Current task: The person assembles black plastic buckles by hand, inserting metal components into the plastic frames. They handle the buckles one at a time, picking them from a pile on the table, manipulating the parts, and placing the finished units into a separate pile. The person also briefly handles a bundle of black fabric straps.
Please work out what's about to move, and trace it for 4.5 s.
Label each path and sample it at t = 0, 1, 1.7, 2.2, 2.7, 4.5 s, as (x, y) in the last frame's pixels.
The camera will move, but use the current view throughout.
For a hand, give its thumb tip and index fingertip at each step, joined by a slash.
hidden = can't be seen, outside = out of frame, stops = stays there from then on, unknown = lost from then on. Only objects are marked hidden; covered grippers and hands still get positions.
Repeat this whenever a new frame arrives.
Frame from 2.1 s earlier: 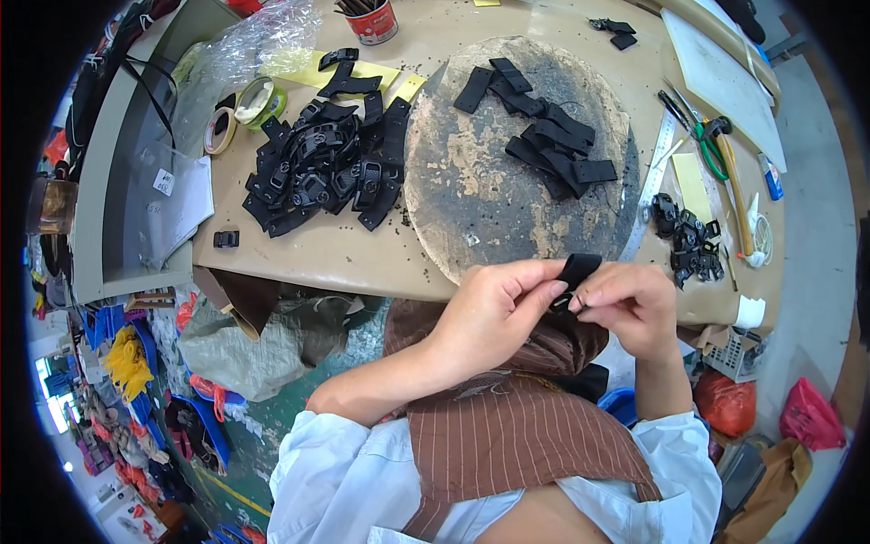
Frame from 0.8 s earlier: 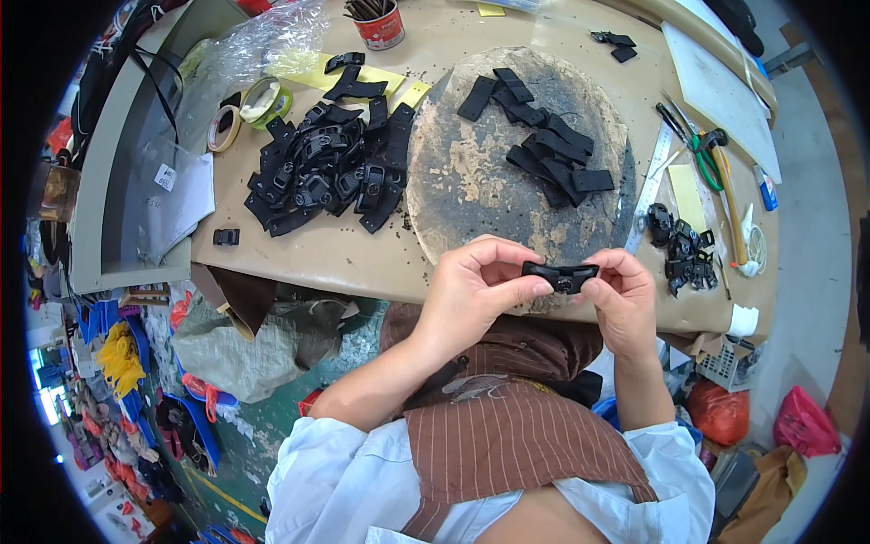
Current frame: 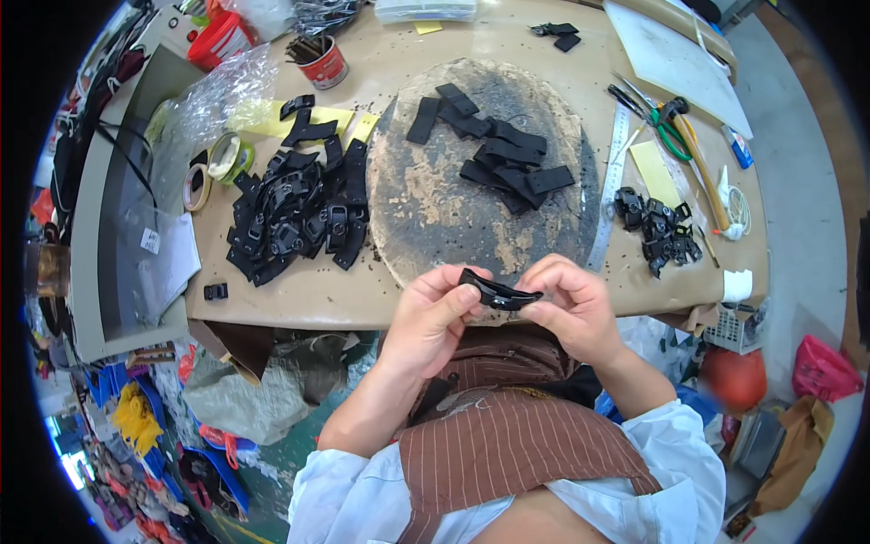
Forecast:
black plastic buckle: (500, 299) (324, 216) stops
black plastic buckle: hidden (543, 306) (496, 294) (528, 352) (522, 363) (531, 303)
black fabric strap: (424, 120) (424, 120) (424, 120) (424, 120) (424, 120) (525, 286)
left hand: (471, 293)/(475, 274) (537, 301)/(549, 286) (504, 289)/(501, 276) (515, 361)/(520, 351) (519, 367)/(515, 362) (516, 309)/(528, 276)
right hand: (528, 311)/(528, 291) (568, 316)/(564, 293) (523, 320)/(527, 307) (544, 366)/(520, 339) (543, 377)/(533, 359) (544, 306)/(544, 283)

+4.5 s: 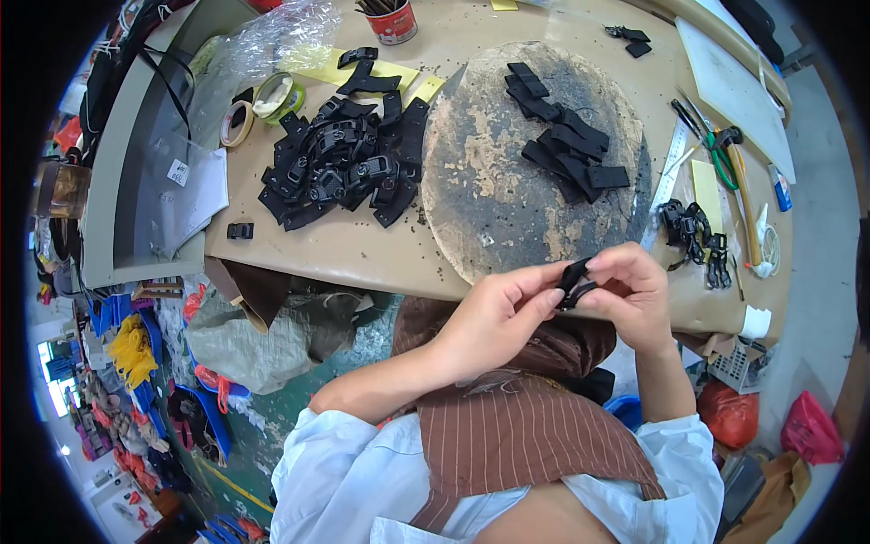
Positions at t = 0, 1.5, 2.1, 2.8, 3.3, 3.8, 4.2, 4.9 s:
black plastic buckle: (578, 292) (575, 267) (567, 253) (561, 285) (454, 207) (361, 148) stops
black fabric strap: (574, 275) (586, 259) (577, 248) (580, 279) hidden hidden hidden hidden
black plastic buckle: hidden hidden hidden hidden (686, 217) (685, 210) (557, 260) (538, 314)
left hand: (558, 296)/(574, 266) (548, 262)/(556, 259) (543, 249)/(544, 252) (536, 282)/(549, 259) (340, 163)/(315, 144) (553, 266)/(557, 236) (547, 266)/(562, 254) (536, 310)/(545, 311)
right hand: (586, 298)/(591, 276) (601, 261)/(596, 255) (600, 247)/(588, 246) (591, 291)/(581, 251) (688, 238)/(694, 218) (696, 221)/(698, 197) (564, 300)/(565, 277) (550, 324)/(551, 307)

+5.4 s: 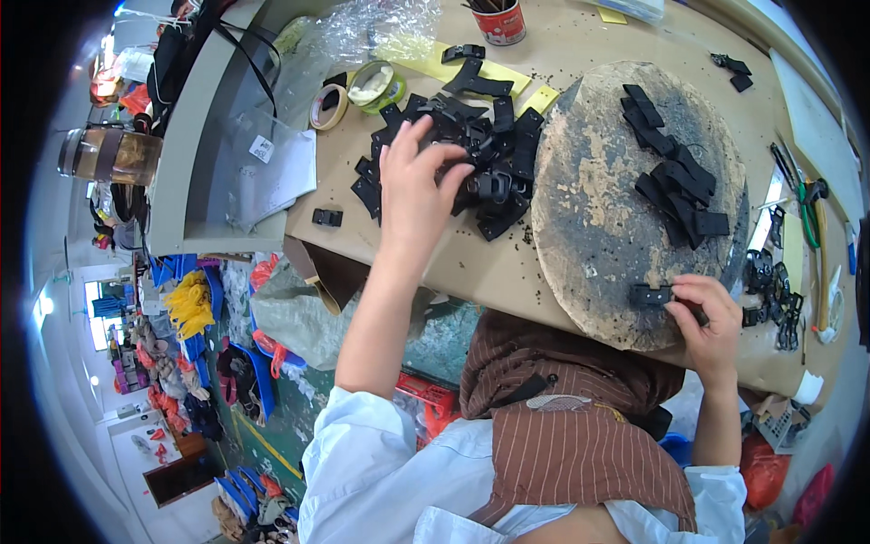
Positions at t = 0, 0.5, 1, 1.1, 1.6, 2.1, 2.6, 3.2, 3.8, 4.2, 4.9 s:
black plastic buckle: (532, 166) (619, 196) (645, 210) (647, 212) (647, 216) (651, 214) (649, 214) (635, 208) (638, 196) (659, 223) (657, 245)
black fabric strap: hidden (625, 179) (662, 196) (665, 198) (664, 203) (666, 201) (662, 201) (642, 197) (644, 205) (664, 231) (662, 252)
black plastic buckle: (652, 295) hidden hidden hidden hidden hidden hidden (692, 350) stops
left hand: (458, 163)/(451, 145) (607, 244)/(590, 216) (638, 256)/(630, 238) (637, 257)/(635, 239) (631, 254)/(636, 241) (630, 253)/(635, 243) (631, 258)/(619, 249) (624, 264)/(608, 247) (626, 257)/(612, 215) (627, 278)/(633, 235) (624, 291)/(635, 259)
right hand: (675, 304)/(683, 290) (633, 250)/(658, 221) (649, 268)/(675, 238) (650, 270)/(676, 239) (649, 273)/(674, 242) (655, 269)/(677, 237) (659, 262)/(679, 234) (660, 261)/(677, 237) (667, 258)/(677, 242) (660, 291)/(682, 272) (662, 303)/(688, 284)

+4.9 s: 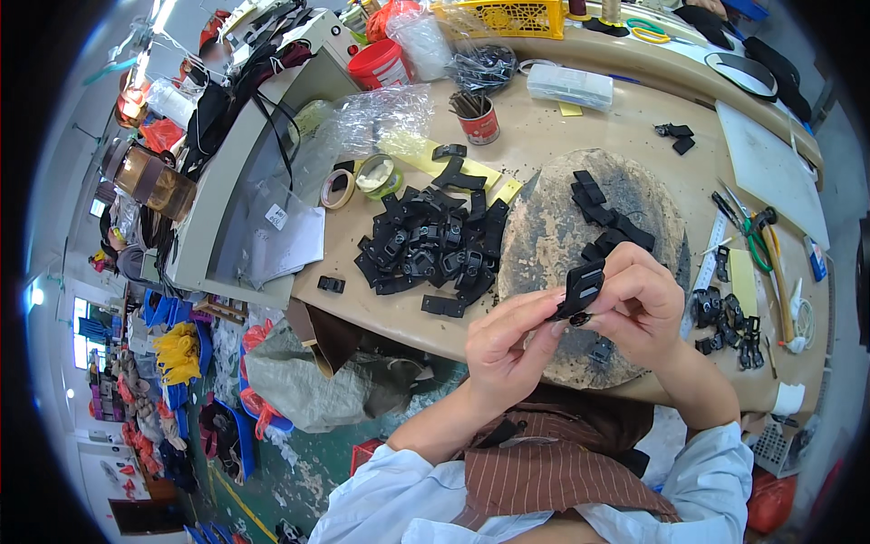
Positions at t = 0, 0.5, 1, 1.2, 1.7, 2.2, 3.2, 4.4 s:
black plastic buckle: (582, 291) (582, 300) (581, 306) (582, 304) (575, 288) (559, 261) (563, 283) hidden
black fabric strap: (578, 291) (578, 298) (576, 304) (578, 302) (574, 282) (560, 251) (567, 271) hidden
left hand: (558, 326)/(557, 298) (557, 325)/(561, 302) (555, 326)/(562, 306) (555, 328)/(562, 306) (564, 325)/(556, 307) (544, 297)/(549, 271) (538, 314)/(545, 289) (415, 256)/(405, 239)
right hand: (582, 326)/(596, 308) (581, 326)/(595, 311) (581, 333)/(598, 317) (585, 328)/(600, 308) (573, 317)/(572, 297) (569, 283)/(559, 270) (564, 313)/(565, 293) (717, 284)/(720, 260)

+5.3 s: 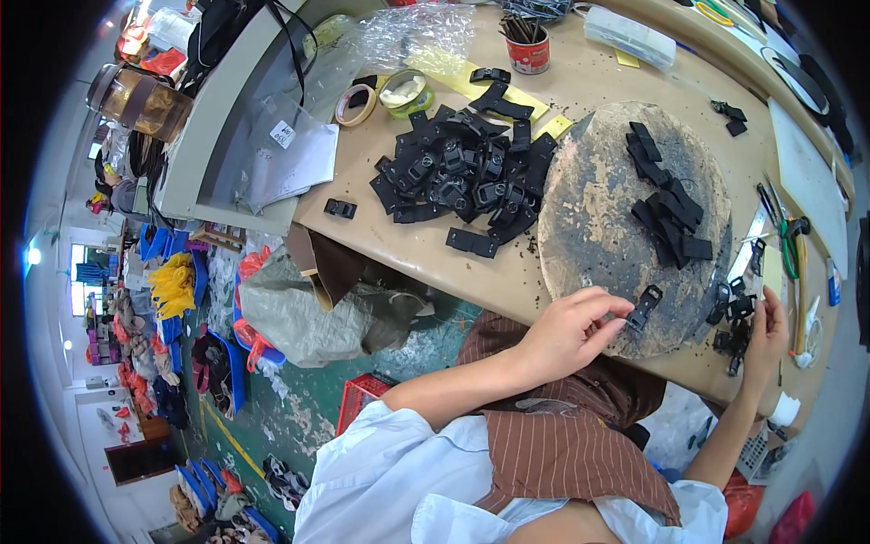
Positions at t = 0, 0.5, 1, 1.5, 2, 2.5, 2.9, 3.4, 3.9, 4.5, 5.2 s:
black plastic buckle: (754, 287) (769, 282) (626, 364) (634, 339) (623, 403) (648, 396) (689, 366) (668, 349) (665, 351) (663, 347) (660, 333)
black fabric strap: hidden hidden hidden hidden hidden hidden (699, 237) (665, 298) (664, 311) (664, 332) (664, 326)
left hand: (618, 327)/(630, 310) (642, 331)/(652, 312) (625, 350)/(634, 347) (636, 347)/(644, 334) (609, 411)/(607, 403) (643, 388)/(648, 380) (684, 249)/(691, 233) (662, 300)/(675, 292) (653, 323)/(670, 308) (642, 342)/(662, 322) (638, 339)/(646, 314)
right hand: (761, 306)/(765, 291) (781, 303)/(784, 289) (631, 380)/(637, 355) (619, 371)/(644, 356) (624, 428)/(629, 392) (652, 410)/(663, 399) (687, 398)/(710, 372) (669, 376)/(692, 362) (669, 378)/(690, 366) (665, 358)/(679, 340) (677, 338)/(679, 319)

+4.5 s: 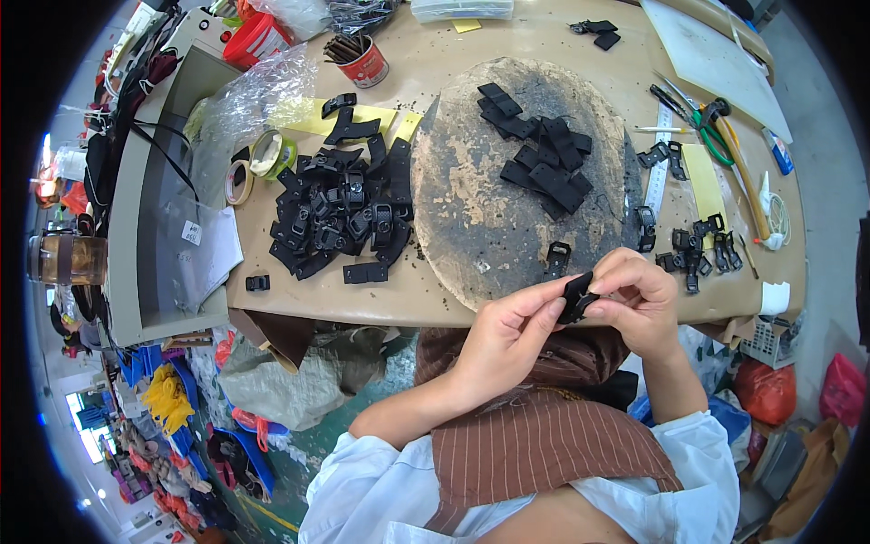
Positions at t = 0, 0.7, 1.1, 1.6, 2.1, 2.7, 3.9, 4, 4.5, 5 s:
black plastic buckle: (556, 261) (556, 261) (556, 261) (556, 261) (553, 270) (551, 293) (599, 311) (569, 322) (569, 308) (572, 291)
black plastic buckle: (580, 305) (574, 291) (573, 297) (542, 298) hidden hidden hidden hidden hidden hidden
black fabric strap: (576, 290) (575, 282) (571, 286) (541, 290) hidden hidden hidden hidden hidden hidden
black fabric strap: hidden hidden hidden hidden hidden hidden (524, 222) (544, 247) (560, 263) (568, 272)
left hand: (556, 308)/(574, 278) (553, 305)/(553, 276) (544, 298)/(547, 278) (516, 297)/(518, 279) (332, 203)/(312, 192) (564, 292)/(568, 274) (520, 225)/(533, 214) (530, 247)/(542, 232) (545, 283)/(555, 255) (552, 296)/(565, 273)
right hand: (587, 316)/(594, 293) (593, 290)/(589, 269) (599, 298)/(598, 281) (567, 300)/(564, 285) (571, 296)/(561, 266) (580, 319)/(585, 275) (612, 318)/(627, 281) (595, 332)/(611, 304) (589, 322)/(597, 306) (580, 300)/(585, 281)

